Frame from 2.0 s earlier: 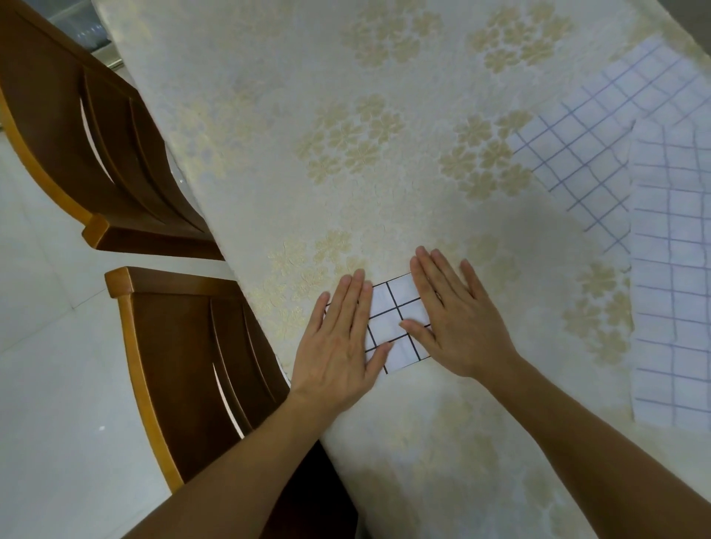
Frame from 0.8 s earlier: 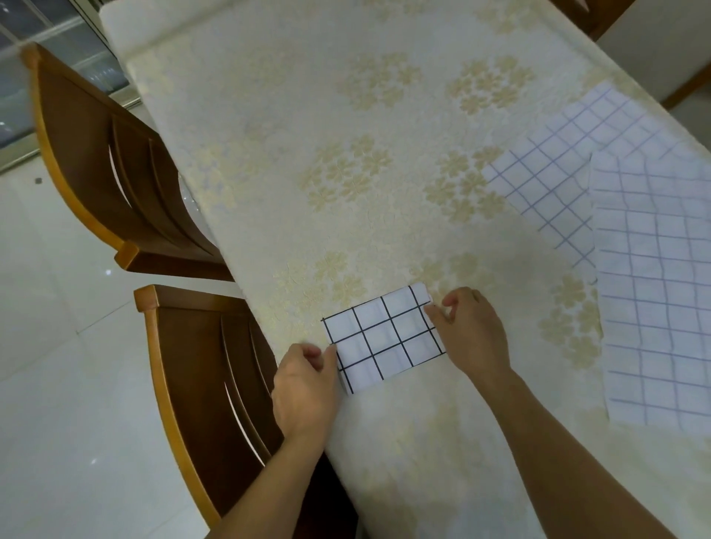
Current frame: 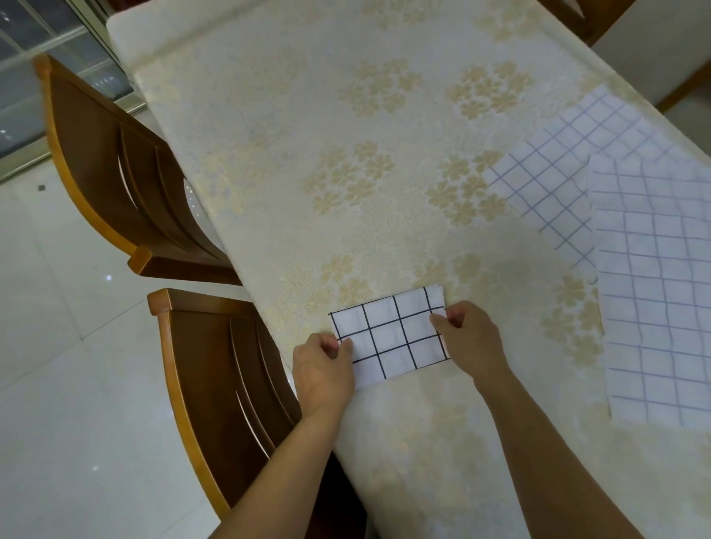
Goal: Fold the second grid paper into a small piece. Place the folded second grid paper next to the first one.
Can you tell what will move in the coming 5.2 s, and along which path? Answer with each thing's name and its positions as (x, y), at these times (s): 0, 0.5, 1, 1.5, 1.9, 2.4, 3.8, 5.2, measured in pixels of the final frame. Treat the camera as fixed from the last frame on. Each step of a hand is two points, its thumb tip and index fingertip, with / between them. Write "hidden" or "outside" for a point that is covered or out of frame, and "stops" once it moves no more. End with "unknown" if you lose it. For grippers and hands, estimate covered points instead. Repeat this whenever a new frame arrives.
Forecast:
white grid paper: (393, 336) (394, 333) (395, 332) (418, 352) (388, 378) (163, 407) outside outside
left hand: (346, 337)/(342, 348) (345, 330)/(345, 329) (336, 312)/(349, 326) (359, 314)/(360, 342) (315, 340)/(323, 365) (59, 399)/(85, 424) outside outside
right hand: (436, 315)/(443, 327) (430, 324)/(436, 324) (441, 323)/(431, 332) (481, 340)/(467, 361) (464, 364)/(441, 368) (252, 361)/(243, 379) outside outside

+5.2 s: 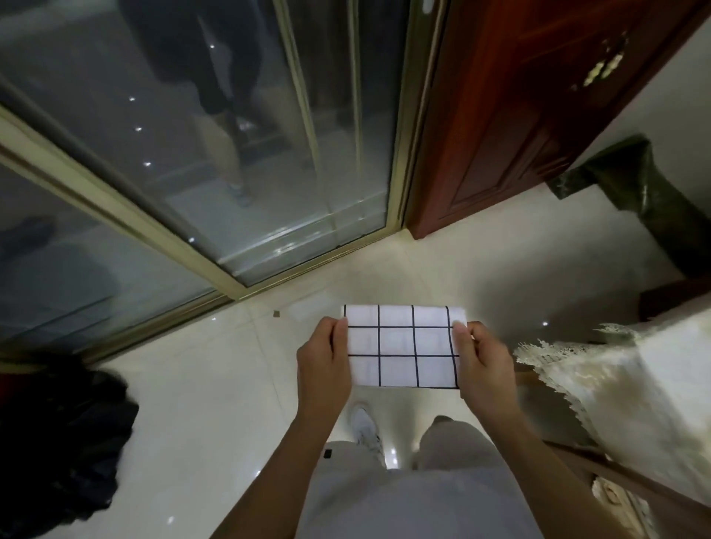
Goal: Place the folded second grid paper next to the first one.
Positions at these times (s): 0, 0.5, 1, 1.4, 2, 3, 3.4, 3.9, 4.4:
white grid paper: (403, 347) (482, 250) (612, 183) (679, 163) outside outside outside outside outside
left hand: (339, 322)/(347, 342) (444, 205)/(445, 224) (600, 124)/(591, 142) (676, 105)/(675, 110) outside outside outside outside outside
right hand: (459, 326)/(464, 357) (545, 240)/(537, 262) (691, 181)/(674, 207) outside outside outside outside outside outside

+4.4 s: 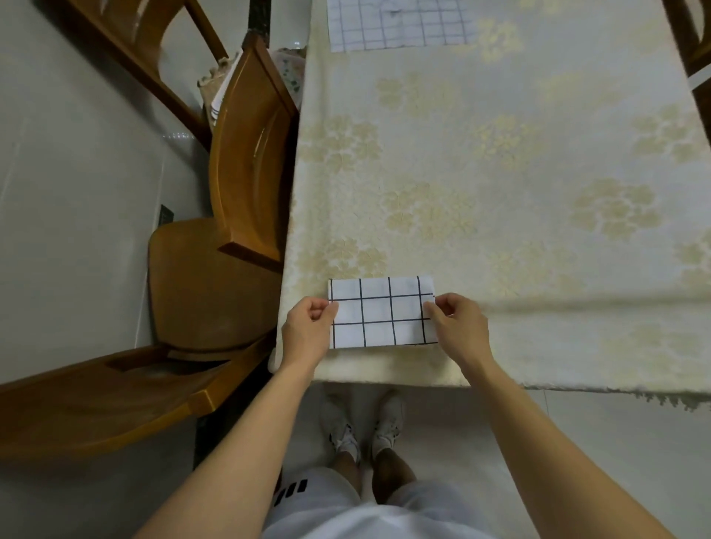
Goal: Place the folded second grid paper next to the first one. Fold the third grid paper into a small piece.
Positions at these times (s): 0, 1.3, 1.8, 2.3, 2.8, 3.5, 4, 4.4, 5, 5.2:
left hand: (333, 303)/(331, 308) (316, 299)/(312, 306) (334, 305)/(332, 284) (364, 352)/(360, 307) (390, 387)/(394, 345) (631, 474)/(633, 432) outside outside outside outside
right hand: (429, 302)/(427, 316) (440, 298)/(442, 304) (455, 289)/(468, 263) (447, 353)/(471, 306) (471, 416)/(496, 374) outside outside outside outside outside

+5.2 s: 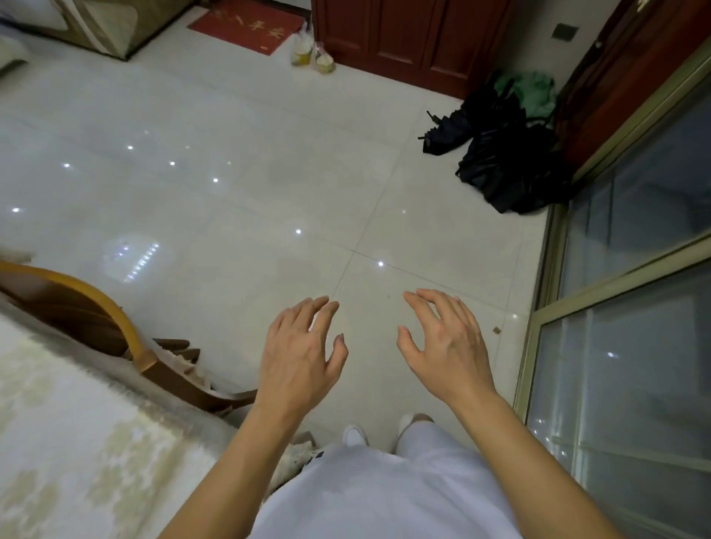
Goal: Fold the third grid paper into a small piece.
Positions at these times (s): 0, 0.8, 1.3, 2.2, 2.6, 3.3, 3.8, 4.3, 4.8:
left hand: (335, 337)/(328, 309) (308, 168)/(293, 160) (241, 151)/(226, 148) (48, 105)/(31, 106) outside outside outside outside outside
right hand: (408, 328)/(411, 300) (354, 141)/(349, 134) (271, 122)/(263, 117) (76, 75)/(75, 74) (26, 59)/(21, 56) outside outside outside outside

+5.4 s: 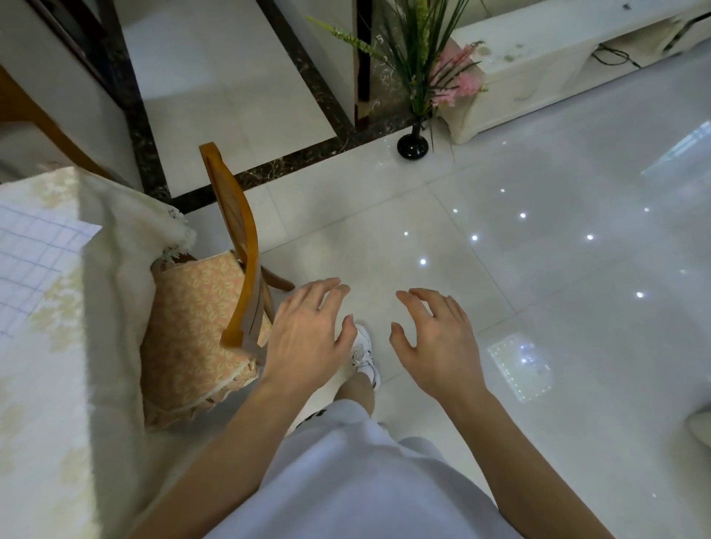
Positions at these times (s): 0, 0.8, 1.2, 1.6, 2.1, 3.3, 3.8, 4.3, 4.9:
white grid paper: (31, 258) (31, 258) (31, 258) (31, 258) (31, 258) (31, 258) (31, 258) outside outside
left hand: (346, 317)/(341, 294) (286, 135)/(277, 128) (239, 93)/(227, 96) (194, 62)/(180, 72) (113, 98)/(104, 115) (2, 188)/outside (24, 204)/(6, 231) (19, 208)/(13, 228) (26, 212)/(12, 225)
right hand: (400, 328)/(406, 298) (324, 127)/(322, 111) (268, 88)/(263, 78) (207, 49)/(192, 42) (131, 82)/(112, 84) outside (1, 198)/outside outside outside

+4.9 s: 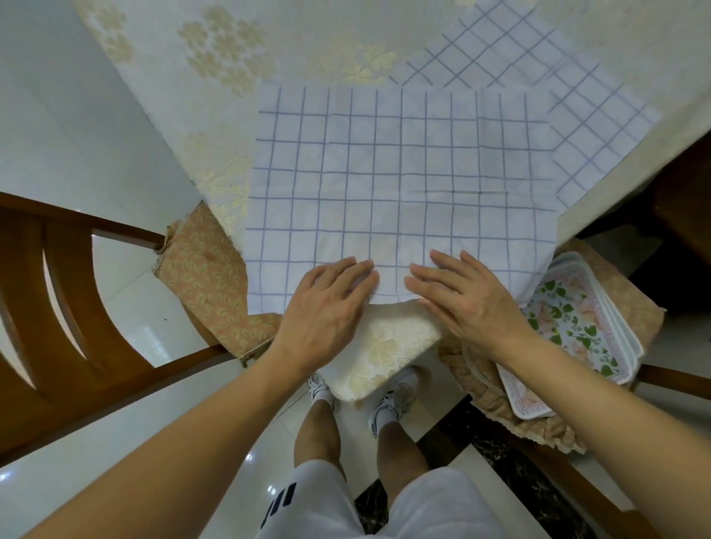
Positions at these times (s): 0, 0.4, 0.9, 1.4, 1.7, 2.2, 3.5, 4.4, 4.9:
white grid paper: (400, 198) (400, 196) (369, 219) (372, 208) (375, 200) (370, 195) (365, 168) (365, 169) (371, 178)
left hand: (357, 300)/(368, 274) (297, 298)/(318, 265) (252, 334)/(286, 292) (229, 309)/(266, 273) (210, 311)/(248, 262) (219, 280)/(261, 253) (296, 117)/(305, 102) (339, 164)/(335, 123) (306, 172)/(299, 135)
right hand: (424, 298)/(412, 279) (495, 299)/(465, 262) (507, 316)/(466, 279) (493, 301)/(456, 292) (483, 295)/(452, 282) (495, 257)/(458, 252) (438, 111)/(449, 99) (361, 147)/(385, 106) (453, 156)/(481, 120)

